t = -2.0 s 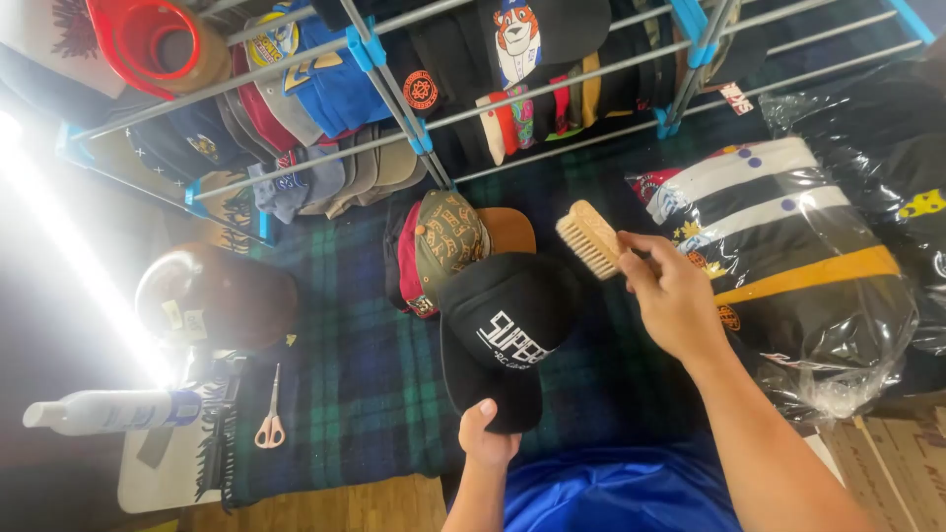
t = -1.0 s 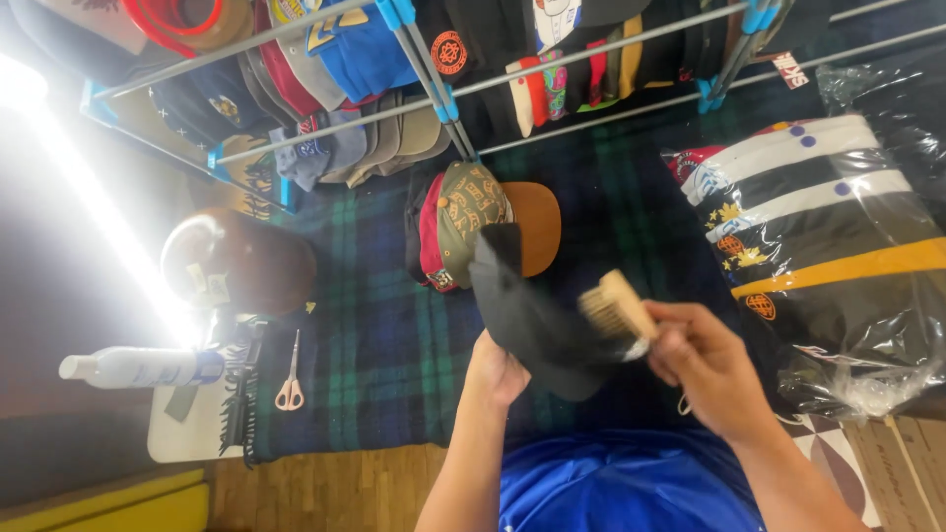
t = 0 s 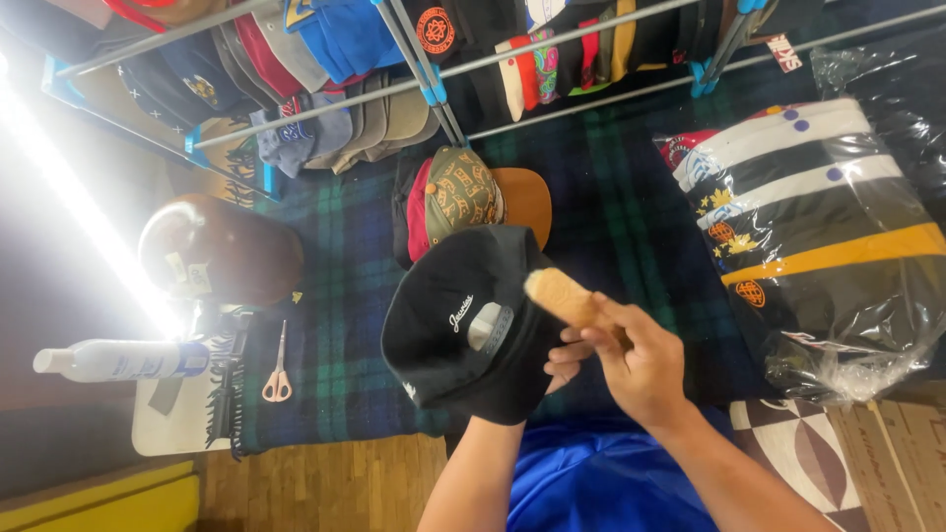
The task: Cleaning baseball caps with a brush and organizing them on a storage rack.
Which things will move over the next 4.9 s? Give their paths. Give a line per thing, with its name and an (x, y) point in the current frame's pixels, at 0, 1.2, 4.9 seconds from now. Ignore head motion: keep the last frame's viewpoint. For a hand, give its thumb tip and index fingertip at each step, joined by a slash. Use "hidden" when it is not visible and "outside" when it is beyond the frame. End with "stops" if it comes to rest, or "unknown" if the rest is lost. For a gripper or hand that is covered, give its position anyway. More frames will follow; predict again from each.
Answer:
black cap with white lettering: (466, 325) (437, 296) hidden
wooden brush: (573, 303) (563, 340) hidden
left hand: (533, 293)/(580, 295) (471, 286)/(507, 266) unknown
right hand: (589, 329)/(596, 299) (592, 359)/(590, 330) outside

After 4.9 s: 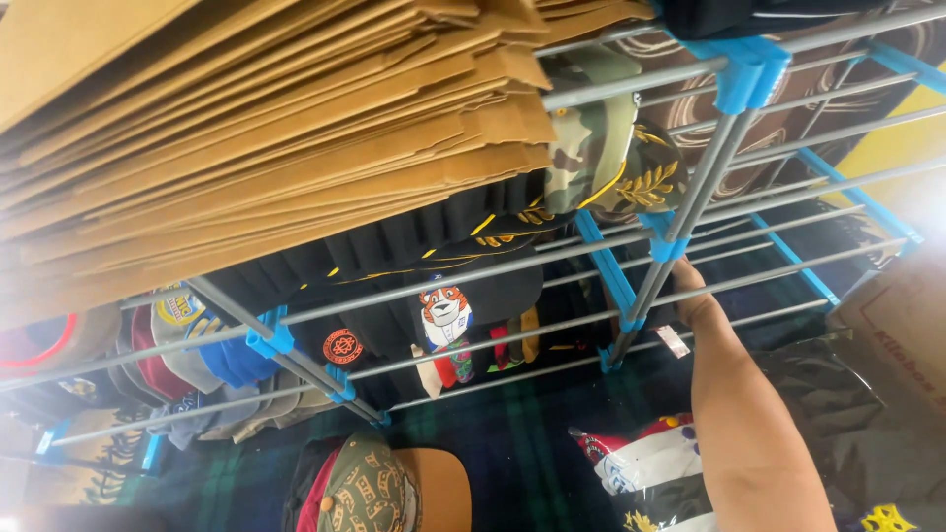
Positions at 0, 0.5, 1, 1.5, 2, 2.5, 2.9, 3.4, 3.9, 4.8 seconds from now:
olive patterned cap with tan brim: (387, 488) (387, 488) (387, 488) (391, 495) outside outside outside outside outside outside
right hand: (644, 250)/(653, 235) (648, 252)/(657, 221) (649, 378)/(648, 337) (444, 491)/(483, 459) outside outside outside outside outside outside

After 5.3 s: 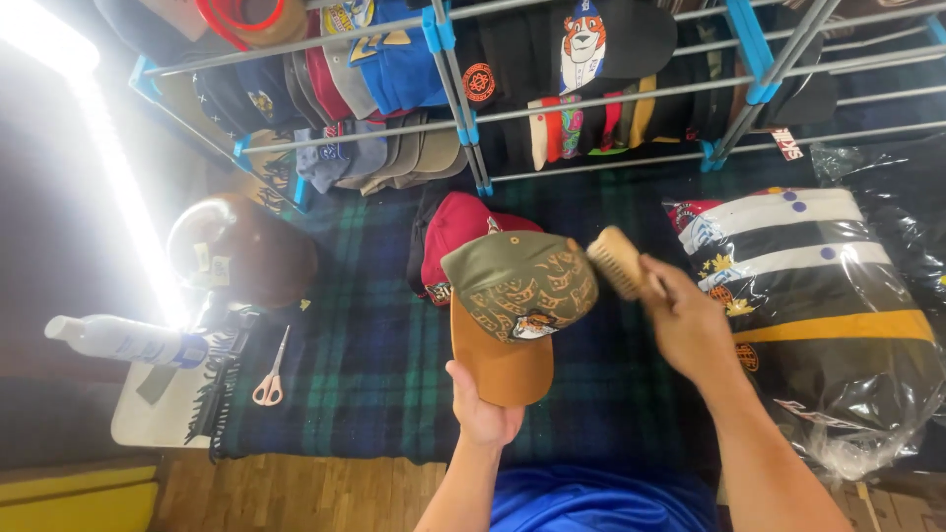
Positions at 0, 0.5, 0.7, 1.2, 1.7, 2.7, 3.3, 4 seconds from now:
wooden brush: (627, 269) (598, 264) (623, 259) (601, 343) (591, 350) (629, 390) (615, 336) (615, 336)
olive patterned cap with tan brim: (514, 307) (514, 302) (513, 296) (527, 291) (529, 289) (549, 293) (579, 367) (622, 229)
left hand: (449, 362)/(487, 309) (430, 352)/(473, 291) (431, 344)/(474, 291) (443, 310)/(488, 292) (460, 317)/(488, 288) (465, 330)/(509, 292) (546, 347)/(540, 324) (593, 284)/(571, 257)
right hand: (646, 287)/(645, 259) (622, 277)/(615, 251) (643, 289)/(646, 250) (618, 361)/(623, 349) (605, 376)/(607, 343) (610, 388)/(627, 356) (630, 383)/(631, 365) (650, 308)/(659, 284)

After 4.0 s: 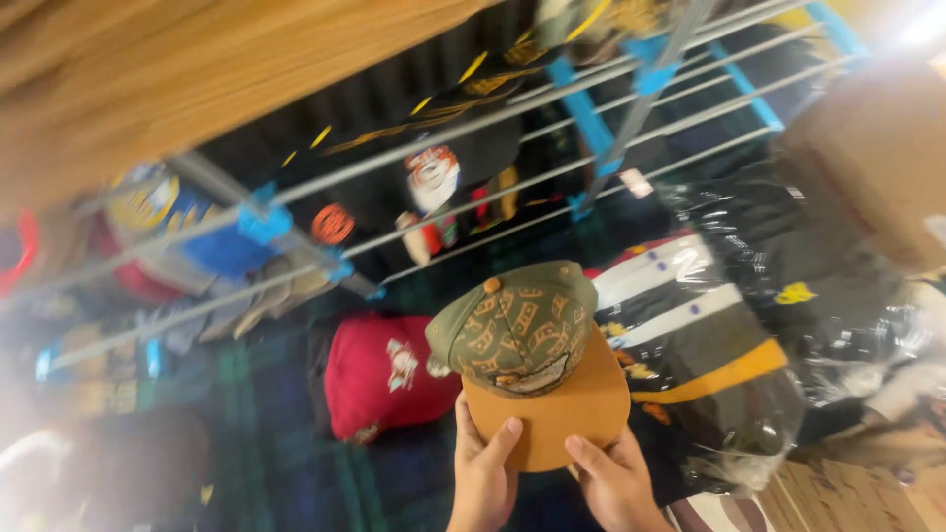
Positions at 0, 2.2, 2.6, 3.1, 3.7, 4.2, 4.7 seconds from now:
wooden brush: (548, 424) (548, 424) (548, 424) (540, 440) (559, 491) (548, 460) (539, 434)
olive patterned cap with tan brim: (528, 355) (665, 133) (647, 147) stops
red cap with duck logo: (387, 375) (387, 375) (387, 375) (387, 373) (394, 404) (421, 383) (391, 380)
left hand: (517, 423)/(487, 386) (506, 454)/(514, 412) (508, 448)/(487, 416) (382, 400)/(316, 398) (369, 423)/(370, 424) (374, 449)/(346, 426) (332, 441)/(363, 391)
right hand: (576, 439)/(576, 396) (667, 132)/(664, 115) (652, 280)/(644, 269) (501, 429)/(508, 384) (445, 395)/(468, 357) (464, 414)/(473, 396) (533, 478)/(561, 434)

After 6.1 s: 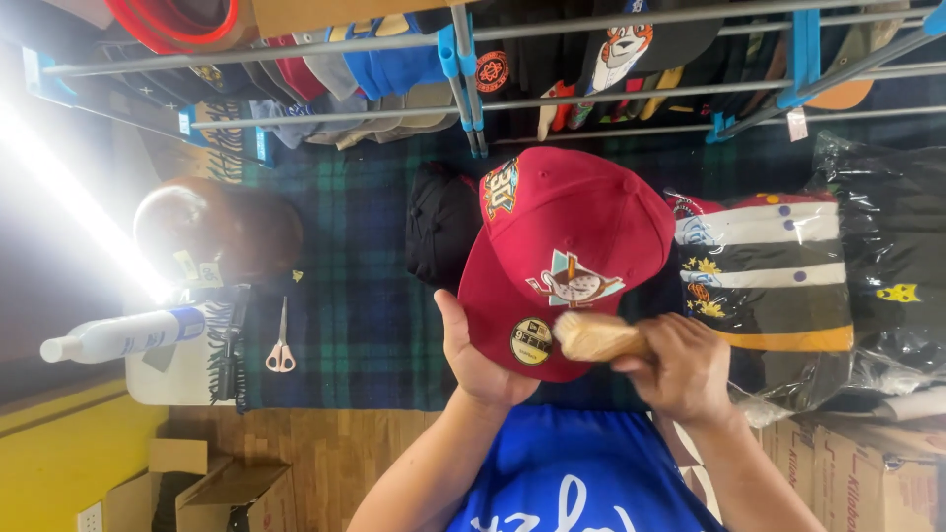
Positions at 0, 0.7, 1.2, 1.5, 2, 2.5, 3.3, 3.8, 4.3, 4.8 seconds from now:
wooden brush: (609, 338) (558, 276) (613, 269) (646, 278) (659, 283) (626, 307) (546, 358) (518, 387) (529, 387) (581, 319)
red cap with duck logo: (562, 259) (533, 263) (505, 267) (507, 274) (520, 279) (535, 281) (482, 312) (459, 303) (448, 300) (431, 303)
left hand: (426, 281)/(498, 285) (456, 345)/(518, 284) (402, 304)/(461, 298) (402, 293)/(460, 291) (434, 305)/(486, 299) (437, 296)/(501, 299) (523, 291)/(553, 291) (525, 303)/(577, 324) (547, 298)/(570, 325) (546, 292)/(561, 314)
right hand: (614, 365)/(635, 339) (576, 313)/(573, 278) (625, 303)/(629, 276) (660, 311)/(664, 279) (662, 317)/(670, 286) (624, 339)/(646, 311) (574, 381)/(563, 349) (540, 412)/(525, 374) (562, 402)/(559, 414) (593, 351)/(586, 339)

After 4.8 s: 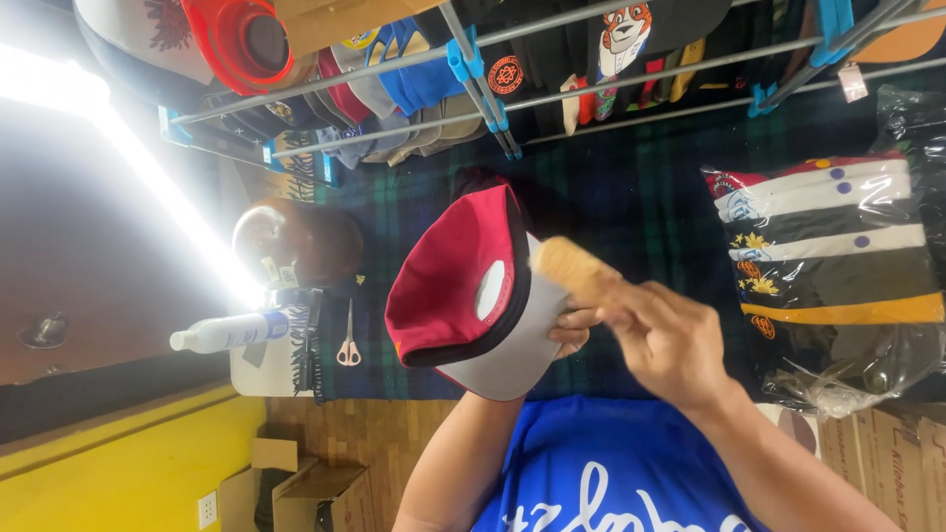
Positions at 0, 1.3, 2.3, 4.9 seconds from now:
wooden brush: (585, 275) (652, 212) (635, 292) hidden
red cap with duck logo: (470, 290) (535, 336) (509, 280) outside
left hand: (566, 264)/(580, 282) (545, 261)/(562, 273) (498, 270)/(515, 282) unknown
right hand: (606, 309)/(599, 300) (663, 244)/(675, 214) (655, 345)/(632, 313) outside

